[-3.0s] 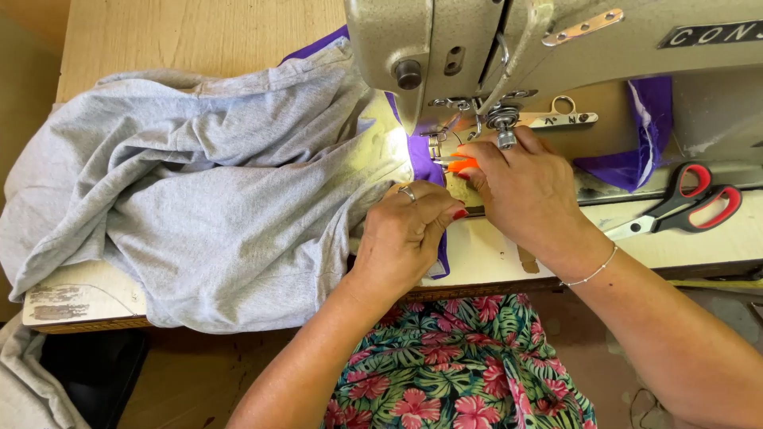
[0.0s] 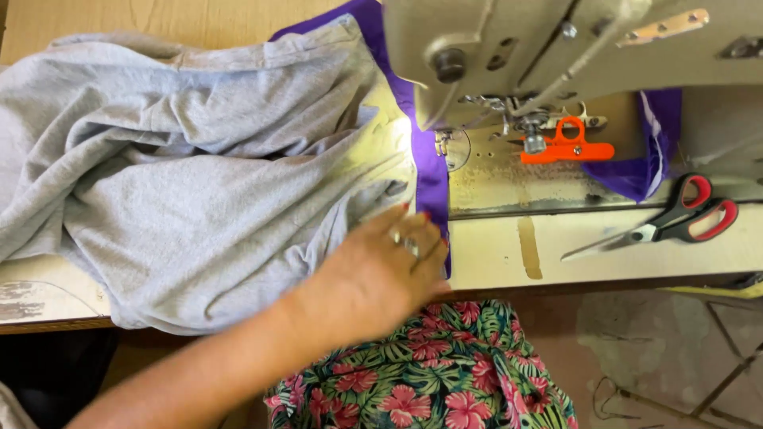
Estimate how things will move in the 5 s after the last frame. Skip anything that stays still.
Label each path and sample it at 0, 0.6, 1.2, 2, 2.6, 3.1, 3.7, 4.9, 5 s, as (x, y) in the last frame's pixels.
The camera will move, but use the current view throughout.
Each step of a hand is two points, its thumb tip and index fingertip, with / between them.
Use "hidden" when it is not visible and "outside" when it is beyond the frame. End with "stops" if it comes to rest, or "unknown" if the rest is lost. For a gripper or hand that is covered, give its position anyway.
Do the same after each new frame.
grey shirt with purple trim: (221, 173) (227, 182) (213, 188) (216, 182) (216, 182) (215, 182) (215, 184) stops
left hand: (454, 292)/(448, 244) (456, 285)/(467, 250) (415, 260)/(429, 244) (435, 268)/(438, 268) (435, 267)/(437, 268) (427, 269)/(436, 266) (434, 269)/(436, 270) (428, 265)/(434, 270) (423, 266)/(436, 270)

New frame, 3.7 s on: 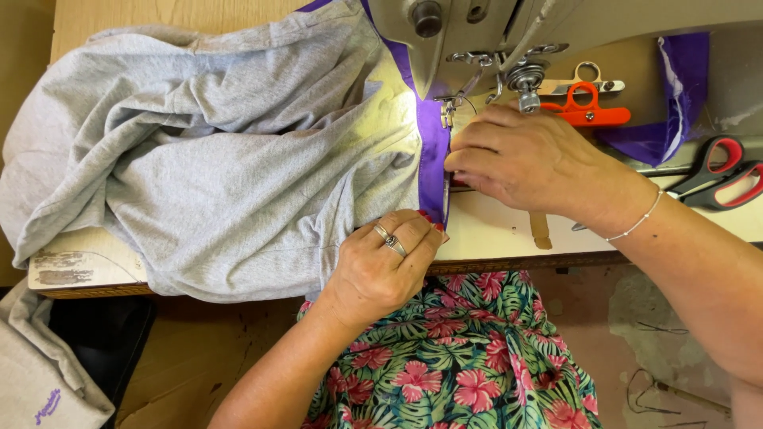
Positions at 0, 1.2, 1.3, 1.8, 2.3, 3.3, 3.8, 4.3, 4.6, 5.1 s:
grey shirt with purple trim: (229, 155) (228, 155) (228, 157) (237, 155) (237, 147) (242, 151) (243, 147) (225, 149) stops
left hand: (435, 233)/(438, 235) (427, 226)/(434, 232) (423, 228)/(436, 233) (464, 214)/(453, 169) (454, 210)/(457, 159) (448, 213)/(441, 166) (433, 207)/(428, 161) (427, 211)/(423, 166) (427, 210)/(422, 167) (419, 204)/(419, 165)
right hand: (457, 166)/(453, 163) (446, 177)/(459, 185) (449, 187)/(452, 193) (466, 228)/(462, 219) (464, 218)/(469, 161) (478, 166)/(480, 152) (447, 164)/(459, 160) (431, 193)/(438, 186) (429, 191)/(438, 190) (441, 177)/(459, 175)

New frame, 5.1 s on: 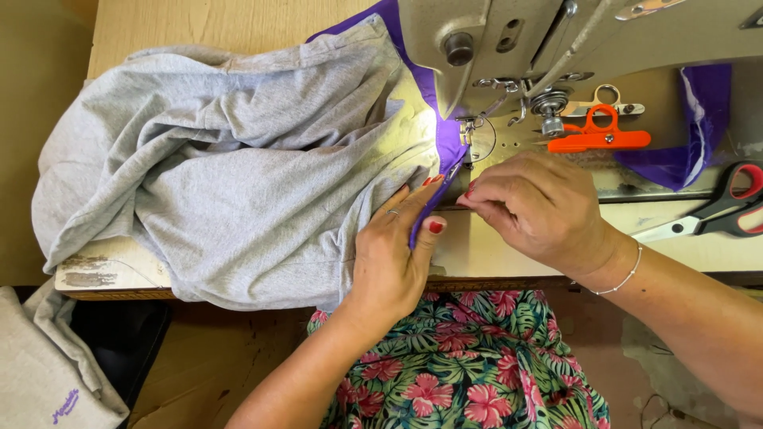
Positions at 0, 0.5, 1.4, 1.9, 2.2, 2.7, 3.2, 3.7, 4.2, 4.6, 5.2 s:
grey shirt with purple trim: (250, 167) (251, 167) (250, 167) (245, 166) (241, 167) (236, 168) (234, 166) (234, 167) (238, 167) (246, 170) (247, 169)
left hand: (438, 221)/(438, 183) (430, 227)/(440, 186) (431, 225)/(443, 181) (439, 237)/(441, 185) (445, 238)/(441, 185) (454, 240)/(443, 186) (452, 238)/(441, 185) (440, 238)/(442, 184) (462, 235)/(447, 189) (440, 209)/(447, 187) (438, 211)/(445, 186)
right hand: (460, 196)/(479, 194) (442, 197)/(444, 200) (467, 255)/(460, 252) (452, 260)/(476, 242) (444, 211)/(450, 212) (442, 207)/(452, 209) (453, 201)/(447, 212) (444, 197)/(453, 202) (442, 207)/(469, 178) (456, 189)/(471, 167) (455, 181)/(457, 187)

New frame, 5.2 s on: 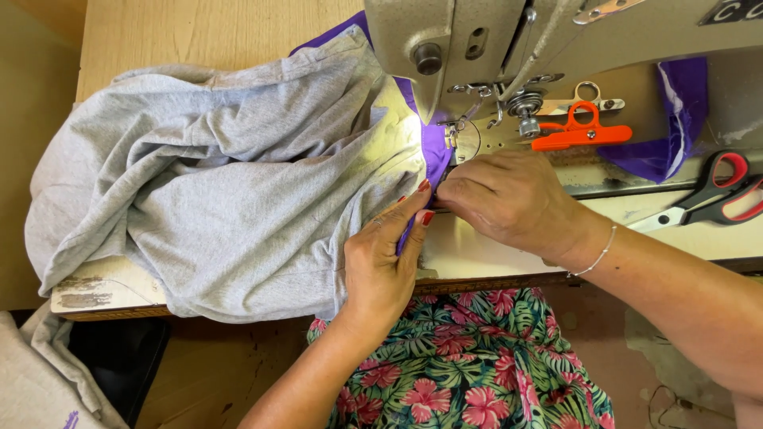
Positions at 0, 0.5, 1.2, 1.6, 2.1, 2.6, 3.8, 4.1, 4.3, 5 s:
left hand: (425, 215)/(430, 191) (426, 216)/(432, 195) (427, 215)/(436, 198) (426, 213)/(434, 196) (430, 216)/(435, 198) (429, 216)/(435, 196) (424, 213)/(434, 194) (425, 212)/(433, 192) (425, 214)/(431, 192) (444, 220)/(452, 205)
right hand: (440, 184)/(442, 191) (443, 179)/(446, 171) (458, 169)/(463, 167) (460, 166)/(467, 168) (479, 268)/(496, 279) (463, 170)/(461, 162) (449, 162)/(460, 161) (451, 156)/(463, 164) (447, 157)/(462, 167) (450, 172)/(471, 156)

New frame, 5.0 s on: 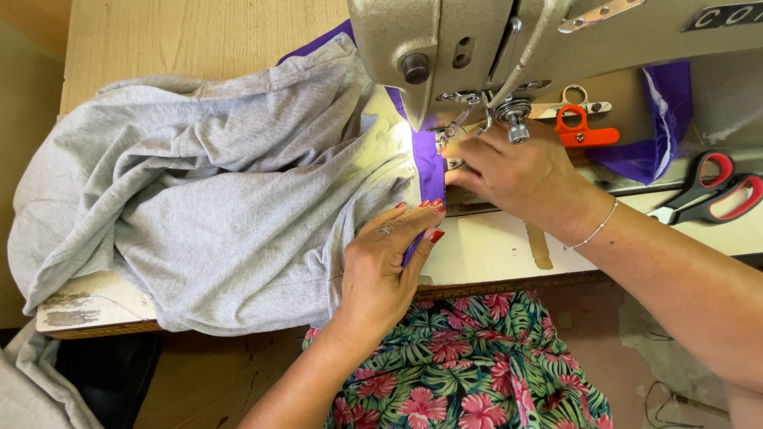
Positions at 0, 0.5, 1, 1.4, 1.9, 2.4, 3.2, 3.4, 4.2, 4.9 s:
grey shirt with purple trim: (224, 191) (221, 193) (222, 192) (218, 193) (222, 188) (221, 183) (232, 171) (229, 170) (230, 155) (244, 164)
left hand: (436, 227)/(444, 212) (433, 226)/(442, 210) (432, 226)/(439, 209) (450, 238)/(444, 224) (450, 209)/(435, 176) (451, 206)/(446, 166) (438, 187)/(431, 174) (443, 187)/(432, 172) (444, 165)/(413, 165) (442, 208)/(439, 204)
right hand: (441, 179)/(462, 163) (436, 177)/(448, 177) (431, 192)/(438, 192) (446, 204)/(447, 205) (449, 210)/(455, 210) (450, 208)/(455, 206) (446, 193)/(450, 196) (444, 201)/(449, 202) (436, 167)/(433, 172) (451, 172)/(450, 172)

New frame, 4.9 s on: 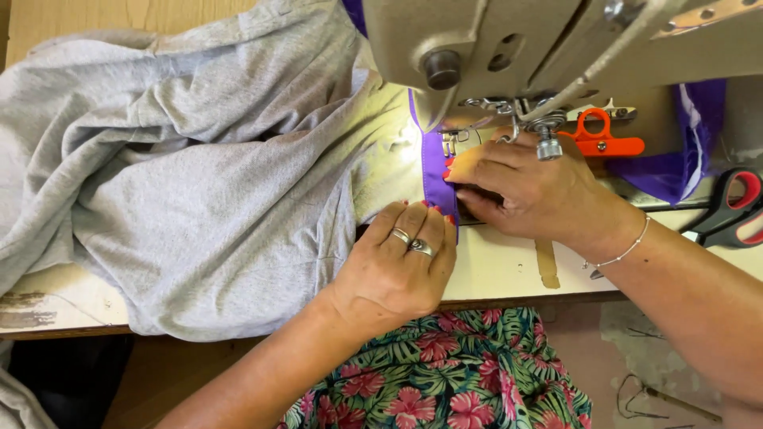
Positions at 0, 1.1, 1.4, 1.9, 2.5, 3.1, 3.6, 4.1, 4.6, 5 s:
grey shirt with purple trim: (221, 161) (217, 156) (213, 152) (203, 155) (206, 152) stops
left hand: (450, 226)/(446, 220) (442, 233)/(443, 232) (441, 231)/(436, 228) (446, 244)/(436, 232) (449, 230)/(431, 223) (432, 197)/(430, 209) (437, 216)/(430, 208) (428, 217)/(417, 223) (436, 240)/(415, 225) (434, 230)/(440, 205)
right hand: (459, 178)/(458, 178) (483, 172)/(463, 164) (477, 180)/(466, 188) (465, 187)/(451, 182) (473, 186)/(455, 172) (476, 180)/(464, 164) (484, 187)/(455, 184) (456, 181)/(447, 186) (455, 200)/(451, 191) (497, 198)/(490, 200)

